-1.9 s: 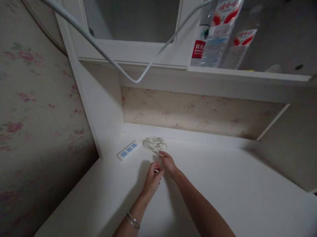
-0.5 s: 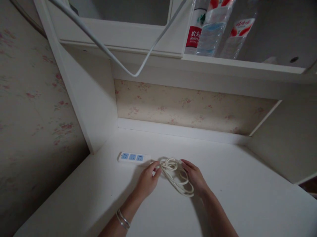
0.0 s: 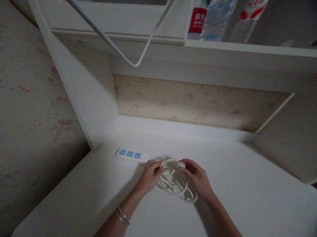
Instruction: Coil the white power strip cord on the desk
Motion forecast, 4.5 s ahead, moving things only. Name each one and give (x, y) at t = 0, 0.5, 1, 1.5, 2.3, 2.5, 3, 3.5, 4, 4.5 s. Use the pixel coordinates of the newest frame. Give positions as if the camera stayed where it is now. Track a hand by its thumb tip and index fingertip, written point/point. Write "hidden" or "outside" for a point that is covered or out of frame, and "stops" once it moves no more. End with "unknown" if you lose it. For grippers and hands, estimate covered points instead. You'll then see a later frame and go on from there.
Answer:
white power strip with cord: (170, 173) (169, 176) (169, 176) (168, 181) (169, 179) (169, 180) (170, 179) (170, 179) (171, 178) (171, 177)
right hand: (182, 168)/(181, 161) (179, 177)/(172, 169) (179, 172)/(175, 162) (176, 178)/(169, 167) (175, 172)/(171, 164) (175, 172)/(172, 165) (177, 169)/(174, 166) (177, 169)/(175, 166) (179, 169)/(180, 170) (181, 169)/(181, 165)

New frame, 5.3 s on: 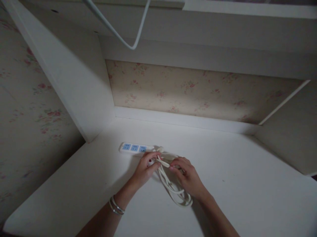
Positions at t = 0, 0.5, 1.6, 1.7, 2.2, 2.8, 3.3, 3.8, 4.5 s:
left hand: (159, 163)/(161, 154) (158, 160)/(161, 154) (159, 159)/(161, 155) (159, 160)/(161, 155) (160, 158)/(160, 155) (160, 156)/(161, 150) (157, 152)/(160, 158) (158, 154)/(158, 162) (161, 157)/(161, 164)
right hand: (171, 168)/(169, 168) (173, 166)/(171, 167) (172, 169)/(170, 165) (171, 170)/(169, 165) (176, 165)/(173, 162) (176, 166)/(169, 160) (177, 163)/(172, 165) (179, 160)/(175, 155) (186, 153)/(182, 159)

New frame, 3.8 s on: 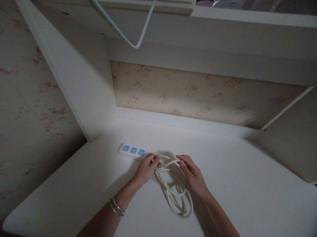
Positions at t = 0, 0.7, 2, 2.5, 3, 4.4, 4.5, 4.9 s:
white power strip with cord: (167, 175) (169, 175) (169, 174) (171, 177) (173, 179) (173, 158) (173, 158) (175, 158)
left hand: (160, 156)/(159, 164) (163, 160)/(162, 166) (161, 163)/(161, 159) (159, 166)/(162, 166) (165, 173)/(167, 178) (145, 157)/(148, 152) (145, 157)/(147, 153) (147, 155)/(148, 152)
right hand: (181, 163)/(176, 158) (188, 156)/(184, 162) (182, 160)/(178, 162) (187, 157)/(183, 158) (183, 160)/(180, 158) (192, 172)/(183, 166) (192, 171)/(183, 166) (189, 159)/(193, 160)

